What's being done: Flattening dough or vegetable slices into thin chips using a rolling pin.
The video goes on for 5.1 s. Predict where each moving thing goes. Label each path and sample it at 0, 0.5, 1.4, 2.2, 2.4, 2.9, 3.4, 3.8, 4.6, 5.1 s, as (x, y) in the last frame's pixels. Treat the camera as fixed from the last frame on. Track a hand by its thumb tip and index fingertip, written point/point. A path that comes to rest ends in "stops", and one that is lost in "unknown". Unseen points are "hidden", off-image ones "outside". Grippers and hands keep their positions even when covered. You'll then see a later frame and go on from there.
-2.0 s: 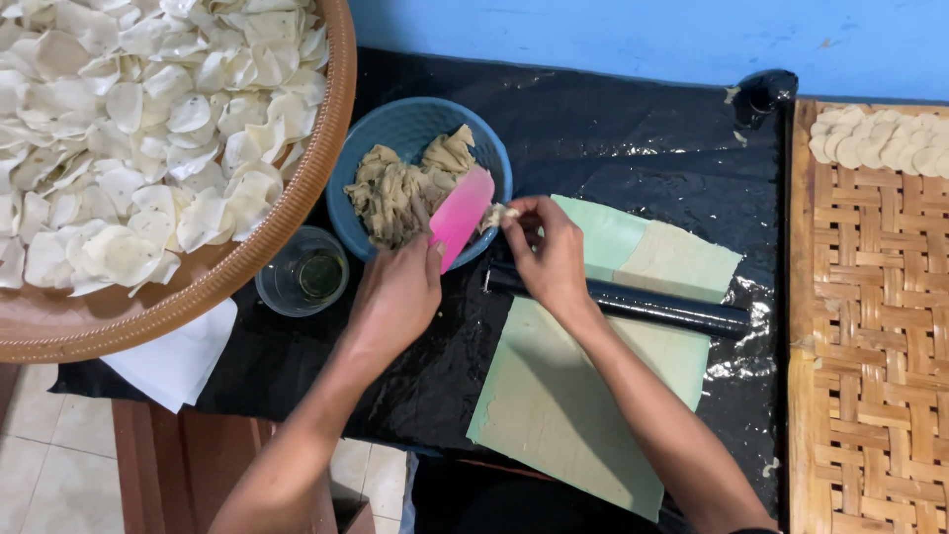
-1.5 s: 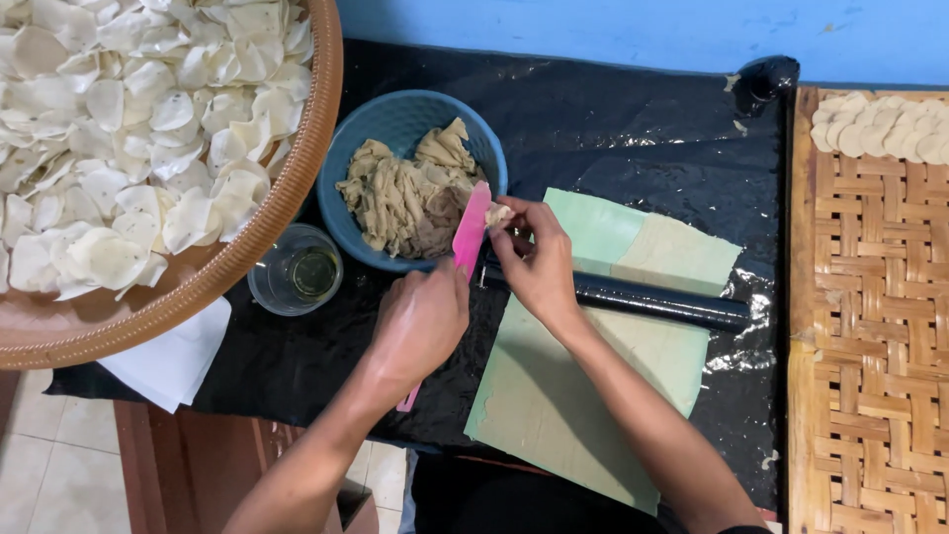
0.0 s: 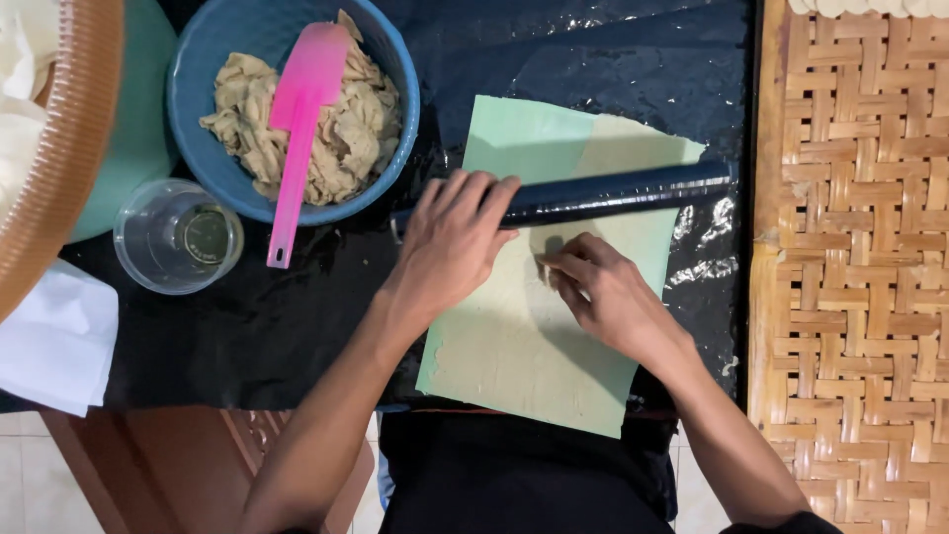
black rolling pin: (564, 200) (526, 260) (533, 291) (526, 291) (537, 286) (528, 253) (532, 258) (531, 250) (552, 149) (542, 224)
green sheet coated with thin dough: (553, 266) (553, 266) (553, 266) (553, 266) (553, 266) (553, 266) (553, 266) (553, 266) (552, 236) (544, 295)
small piece of dough: (546, 268) (539, 258) (526, 238) stops
left hand: (512, 236)/(513, 182) (488, 304)/(480, 249) (526, 284)/(484, 230) (504, 311)/(503, 266) (515, 312)/(507, 266) (531, 232)/(493, 169) (544, 253)/(505, 182) (533, 257)/(500, 198) (550, 75)/(493, 3) (537, 252)/(529, 206)
right hand: (555, 280)/(546, 262) (596, 314)/(562, 277) (585, 248)/(601, 184) (584, 279)/(612, 218) (574, 285)/(597, 225) (557, 216)/(573, 152) (565, 234)/(598, 169) (550, 243)/(581, 180) (558, 82)/(562, 58) (568, 149)/(575, 109)

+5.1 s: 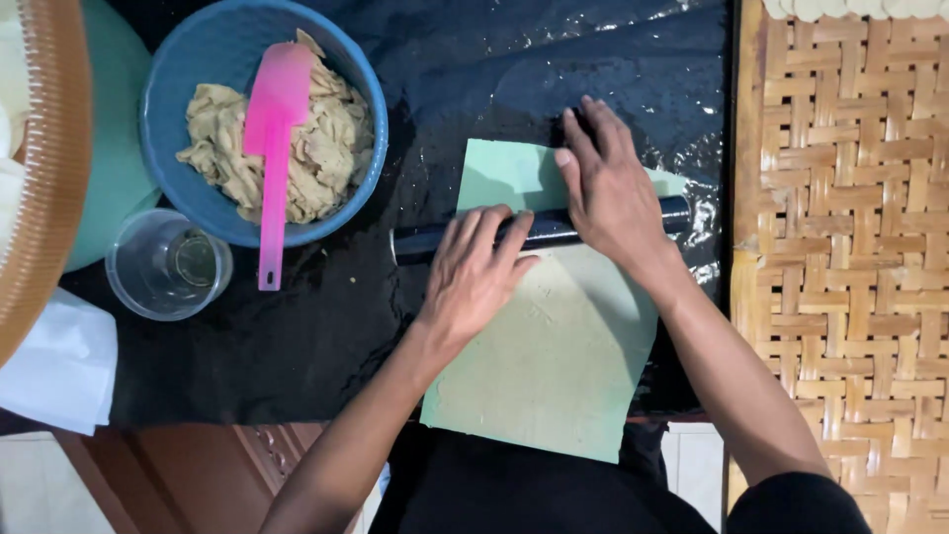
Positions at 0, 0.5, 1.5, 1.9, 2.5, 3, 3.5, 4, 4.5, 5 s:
pink spatula: (276, 154) (276, 154) (276, 154) (276, 154) (276, 154) (276, 154) (276, 154) (293, 147) (257, 225) (261, 218)
black rolling pin: (541, 230) (539, 251) (534, 175) (520, 180) (534, 202) (541, 221) (541, 153) (536, 205) (536, 249) (528, 311)
left hand: (538, 258)/(527, 213) (525, 283)/(519, 232) (546, 108)/(518, 56) (518, 200)/(508, 145) (542, 215)/(514, 149) (543, 243)/(511, 181) (551, 76)/(514, 4) (307, 192)/(264, 178) (241, 242)/(237, 216) (290, 193)/(274, 205)
right hand: (562, 155)/(568, 116) (577, 257)/(593, 208) (580, 77)/(609, 24) (603, 83)/(602, 61) (569, 197)/(599, 131) (570, 227)/(599, 163) (586, 72)/(608, 21) (563, 142)/(577, 103) (517, 189)/(525, 150) (394, 183)/(406, 112)

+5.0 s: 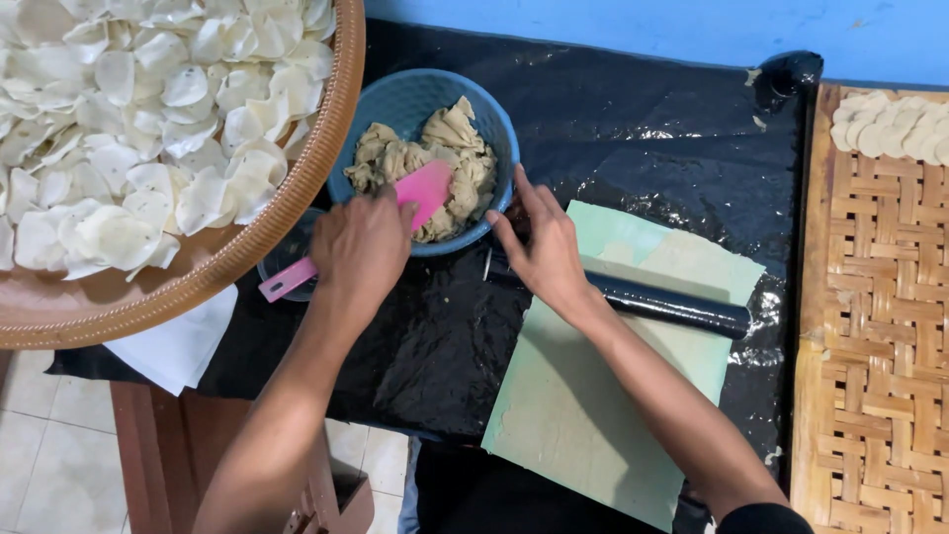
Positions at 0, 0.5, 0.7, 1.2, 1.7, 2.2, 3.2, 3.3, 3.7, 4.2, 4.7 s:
pink spatula: (378, 221) (392, 211) (396, 219) (433, 220) (450, 201) (436, 214) (451, 234) (426, 193) stops
black rolling pin: (617, 294) (617, 294) (617, 294) (617, 294) (617, 294) (617, 294) (617, 294) (617, 294) (605, 295) (596, 312) (598, 312)
small piece of dough: hidden hidden hidden hidden (498, 178) (505, 184) (537, 194) (541, 207) (595, 318) (623, 262) (637, 260)
left hand: (411, 205)/(390, 215) (424, 189)/(398, 189) (429, 195)/(404, 204) (458, 203)/(444, 210) (458, 184)/(434, 199) (455, 195)/(438, 221) (460, 221)/(446, 245) (445, 199)/(422, 204) (553, 291)/(546, 260) (574, 336)/(571, 301) (578, 338)/(572, 303)
right hand: (494, 216)/(517, 165) (492, 216)/(521, 168) (494, 215)/(522, 166) (495, 215)/(521, 164) (495, 212)/(521, 162) (505, 202)/(521, 156) (536, 201)/(540, 190) (547, 212)/(548, 196) (604, 318)/(601, 302) (627, 265)/(625, 241) (617, 275)/(619, 238)

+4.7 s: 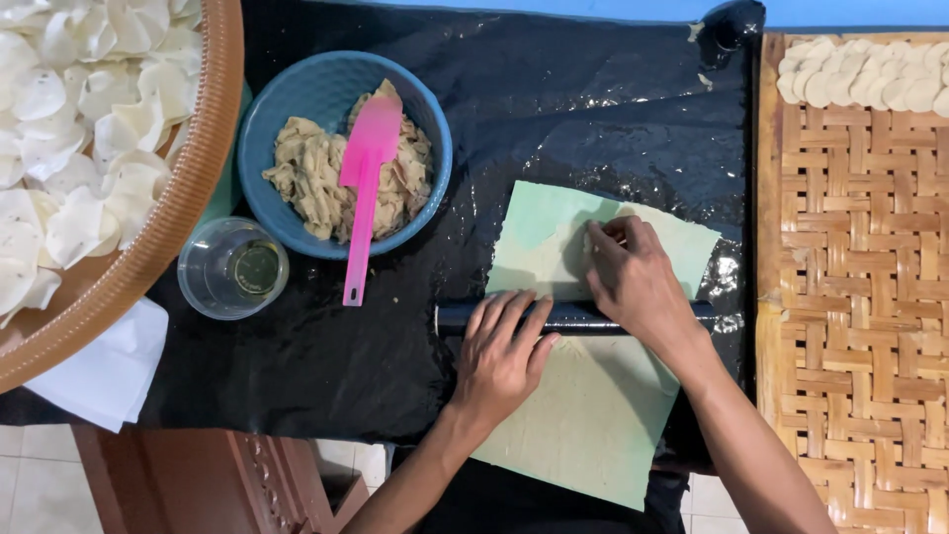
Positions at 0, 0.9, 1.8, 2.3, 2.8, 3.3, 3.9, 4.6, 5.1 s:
black rolling pin: (574, 317) (574, 321) (575, 321) (577, 324) (563, 300) (575, 259) (574, 251) (576, 244) (579, 260)
green sheet coated with thin dough: (586, 343) (586, 343) (586, 343) (584, 354) (578, 359) stops
small piece of dough: (611, 237) hidden hidden hidden (565, 242) stops
left hand: (556, 337)/(545, 301) (556, 338)/(547, 302) (553, 341)/(547, 300) (549, 346)/(551, 302) (538, 319)/(543, 276) (547, 281)/(555, 229) (565, 263)/(545, 196) (570, 220)/(542, 167) (573, 251)/(545, 191)
right hand: (591, 262)/(590, 222) (608, 263)/(595, 231) (595, 258)/(593, 237) (590, 222)/(580, 192) (556, 214)/(546, 182) (613, 255)/(630, 202) (608, 236)/(638, 182) (613, 208)/(634, 156) (610, 237)/(634, 182)

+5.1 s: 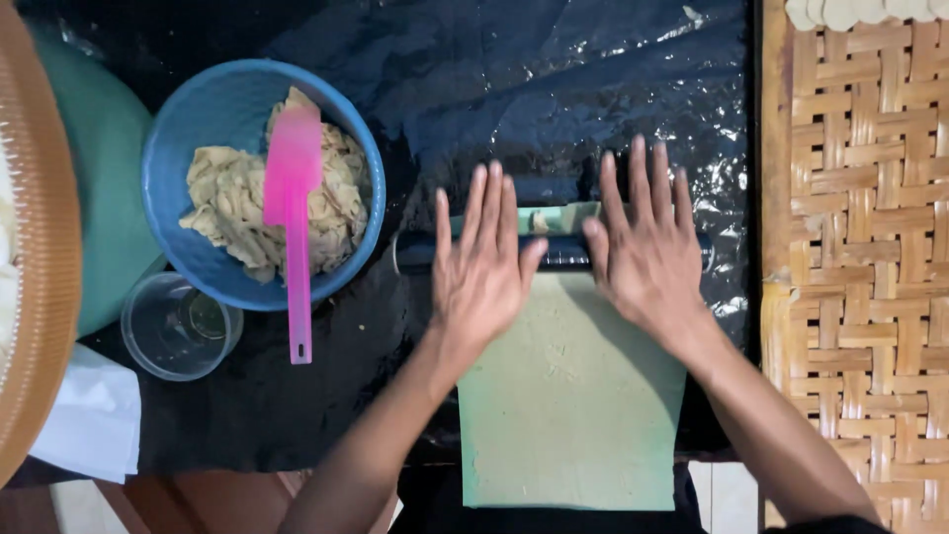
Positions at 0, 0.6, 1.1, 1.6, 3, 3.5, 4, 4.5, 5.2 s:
black rolling pin: (553, 252) (558, 187) (556, 164) (562, 98) (570, 236) (574, 203) (572, 174) (569, 130) (560, 130)
green sheet coated with thin dough: (571, 356) (571, 356) (571, 356) (571, 356) (571, 356) (571, 356) (571, 356) (562, 356) (561, 374)
thin scrap of dough: hidden hidden hidden (536, 228) (539, 252) stops
left hand: (545, 243)/(505, 178) (553, 99)/(513, 37) (519, 210)/(493, 162) (493, 196)/(484, 190) (529, 260)/(530, 209) (564, 175)/(529, 109) (530, 196)/(510, 147) (511, 100)/(476, 108) (496, 94)/(479, 122)
right hand: (587, 221)/(611, 151) (629, 62)/(650, 22) (710, 91)/(688, 70) (563, 171)/(552, 150) (599, 247)/(607, 211) (588, 170)/(605, 107) (612, 98)/(627, 55) (632, 198)/(635, 188) (637, 144)/(642, 108)

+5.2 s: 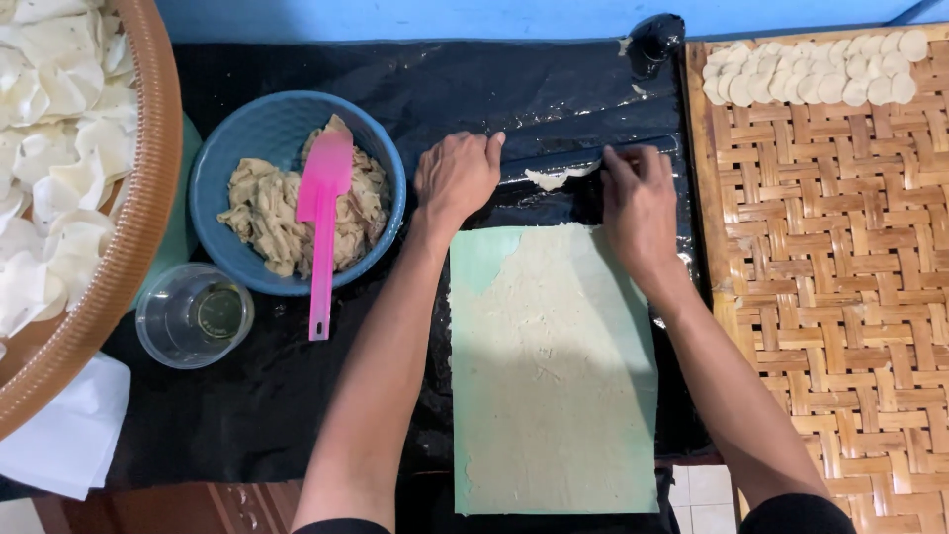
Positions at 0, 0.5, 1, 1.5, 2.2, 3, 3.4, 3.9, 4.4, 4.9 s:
black rolling pin: (549, 165) (557, 167) (556, 177) (556, 175) (557, 166) (528, 219) (519, 280) (521, 298) (525, 300) (529, 254)
green sheet coated with thin dough: (553, 366) (553, 366) (553, 366) (553, 366) (553, 366) (577, 356) stops
thin scrap of dough: (552, 178) (536, 176) (485, 249) (467, 282) (504, 279) (504, 279) (504, 279) (504, 279) (504, 279) hidden
left hand: (500, 135)/(483, 160) (499, 130)/(486, 158) (497, 134)/(483, 156) (499, 132)/(485, 161) (521, 214)/(496, 176) (487, 279)/(462, 244) (485, 306)/(484, 261) (514, 325)/(478, 273) (522, 313)/(481, 256) (515, 207)/(470, 155)
right hand: (608, 176)/(610, 149) (555, 192)/(550, 157) (515, 249)/(507, 240) (489, 299)/(476, 285) (552, 325)/(529, 291) (670, 243)/(697, 214) (565, 277)/(575, 238) (565, 309)/(591, 251) (562, 305)/(593, 248) (562, 208)/(583, 155)

